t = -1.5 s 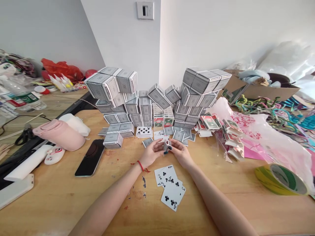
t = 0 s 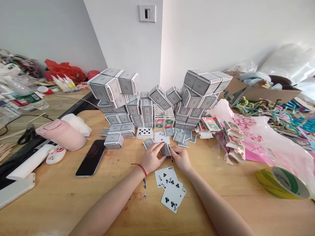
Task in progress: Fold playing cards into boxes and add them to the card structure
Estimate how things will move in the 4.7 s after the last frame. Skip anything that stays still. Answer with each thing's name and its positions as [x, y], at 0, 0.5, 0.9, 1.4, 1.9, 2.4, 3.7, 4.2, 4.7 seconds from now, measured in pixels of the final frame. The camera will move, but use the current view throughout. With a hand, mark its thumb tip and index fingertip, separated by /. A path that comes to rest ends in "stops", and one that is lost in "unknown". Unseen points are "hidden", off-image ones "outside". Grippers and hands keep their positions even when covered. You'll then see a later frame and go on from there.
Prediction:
folded grey-backed card piece: [165, 149] [165, 150] [168, 153] [181, 137] [179, 137] stops
red diamonds playing card: [162, 139] [162, 139] [162, 139] [163, 140] [164, 146] [165, 148] [172, 142] [165, 150] [166, 147]
ten of clubs playing card: hidden hidden hidden hidden hidden hidden [161, 145] [162, 144] [163, 153]
flat folded grey-backed card: [148, 144] [148, 144] [148, 144] [148, 144] [144, 144] [143, 147] stops
left hand: [165, 155]/[166, 144] [164, 155]/[165, 144] [168, 160]/[170, 147] [164, 152]/[162, 139] [162, 152]/[161, 141] [165, 154]/[163, 144] [162, 150]/[160, 141] [162, 149]/[159, 140] [161, 149]/[158, 138]
right hand: [170, 149]/[172, 159] [167, 153]/[166, 157] [169, 151]/[171, 155] [181, 141]/[182, 137] [172, 149]/[174, 140] [171, 148]/[171, 144] [179, 143]/[178, 143] [167, 151]/[165, 150] [169, 149]/[167, 153]

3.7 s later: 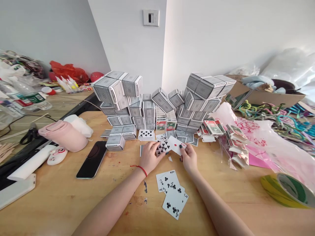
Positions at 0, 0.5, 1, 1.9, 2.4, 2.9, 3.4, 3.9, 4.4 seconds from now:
red diamonds playing card: [175, 146] [168, 154] [169, 151] [174, 151] [173, 153] [174, 152] [174, 151] [174, 152] [161, 150]
ten of clubs playing card: [163, 147] [164, 147] [165, 156] [168, 153] stops
left hand: [164, 153]/[162, 144] [164, 152]/[161, 142] [163, 152]/[160, 140] [162, 150]/[160, 156] [160, 148]/[160, 151] [161, 149]/[161, 149] [162, 150]/[161, 149] [162, 150]/[161, 150] [160, 149]/[162, 153]
right hand: [181, 146]/[181, 147] [169, 154]/[167, 153] [171, 153]/[169, 156] [173, 151]/[174, 155] [171, 153]/[170, 154] [172, 153]/[170, 152] [172, 152]/[170, 152] [172, 153]/[170, 154] [173, 152]/[172, 155]

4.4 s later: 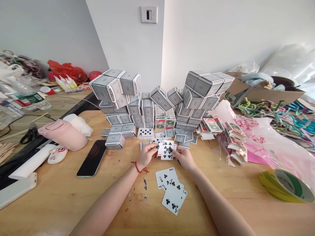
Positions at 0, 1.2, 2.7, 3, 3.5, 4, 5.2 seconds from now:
red diamonds playing card: [160, 148] [174, 151] [169, 152] [169, 152] [169, 152] [169, 152] hidden
left hand: [159, 147]/[161, 151] [165, 151]/[163, 155] [159, 148]/[158, 155] [159, 148]/[158, 154] [161, 150]/[160, 156] stops
right hand: [172, 150]/[171, 153] [171, 151]/[171, 156] [169, 153]/[171, 159] [169, 154]/[171, 160] [170, 154]/[171, 161] [169, 153]/[166, 151] [168, 153]/[166, 157]

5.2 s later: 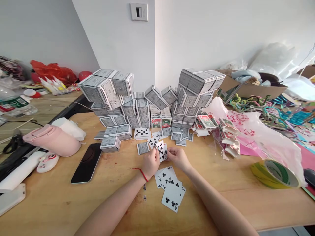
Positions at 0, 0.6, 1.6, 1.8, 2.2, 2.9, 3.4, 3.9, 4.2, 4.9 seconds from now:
left hand: [158, 151]/[159, 157] [158, 150]/[157, 157] [157, 149]/[157, 158] [158, 150]/[157, 160] [166, 153]/[167, 151] [162, 149]/[164, 146] [159, 150]/[160, 144] [159, 150]/[160, 148] [159, 150]/[159, 148] [158, 151]/[161, 151]
right hand: [166, 153]/[164, 156] [167, 155]/[164, 157] [167, 152]/[165, 152] [166, 153]/[166, 154] [164, 154]/[164, 154] [167, 151]/[167, 154] [170, 151]/[169, 145] [169, 149]/[169, 149] stops

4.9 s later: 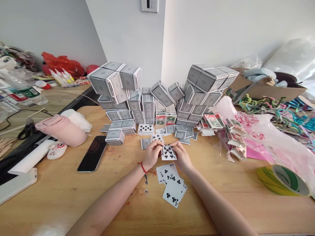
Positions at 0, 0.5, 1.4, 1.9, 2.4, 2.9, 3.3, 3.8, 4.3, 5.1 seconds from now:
ten of clubs playing card: [168, 153] [165, 154] [162, 153] [162, 154] [163, 153] [166, 146] [167, 149] [163, 152] stops
left hand: [161, 147]/[164, 147] [162, 147]/[167, 147] [164, 146]/[167, 146] [164, 145]/[166, 148] [164, 145]/[162, 151] [165, 146]/[162, 142] [164, 148]/[165, 144] [161, 144]/[164, 143] [156, 140]/[161, 143] [161, 146]/[162, 146]
right hand: [172, 147]/[172, 147] [171, 146]/[171, 149] [168, 149]/[165, 151] [167, 152]/[164, 152] [167, 153]/[163, 152] [173, 145]/[171, 147] [172, 146]/[171, 144] [165, 151]/[167, 152] [170, 147]/[169, 148] [169, 148]/[168, 146]

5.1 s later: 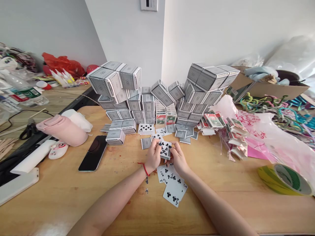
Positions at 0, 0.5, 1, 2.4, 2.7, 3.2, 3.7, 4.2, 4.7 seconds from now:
ten of clubs playing card: [165, 150] [164, 152] [164, 154] [162, 153] [165, 152] [165, 158] [165, 158] [168, 146] [167, 145]
left hand: [161, 145]/[163, 145] [161, 147]/[163, 145] [162, 146]/[162, 148] [164, 145]/[164, 149] [165, 146]/[164, 150] [165, 147]/[162, 155] [166, 147]/[162, 155] [163, 144]/[162, 151] [164, 145]/[163, 148]
right hand: [170, 148]/[169, 146] [169, 149]/[169, 148] [169, 146]/[166, 148] [165, 152]/[166, 154] [167, 152]/[167, 154] [166, 153]/[167, 155] [166, 152]/[167, 155] [174, 144]/[174, 146] [170, 146]/[171, 147]

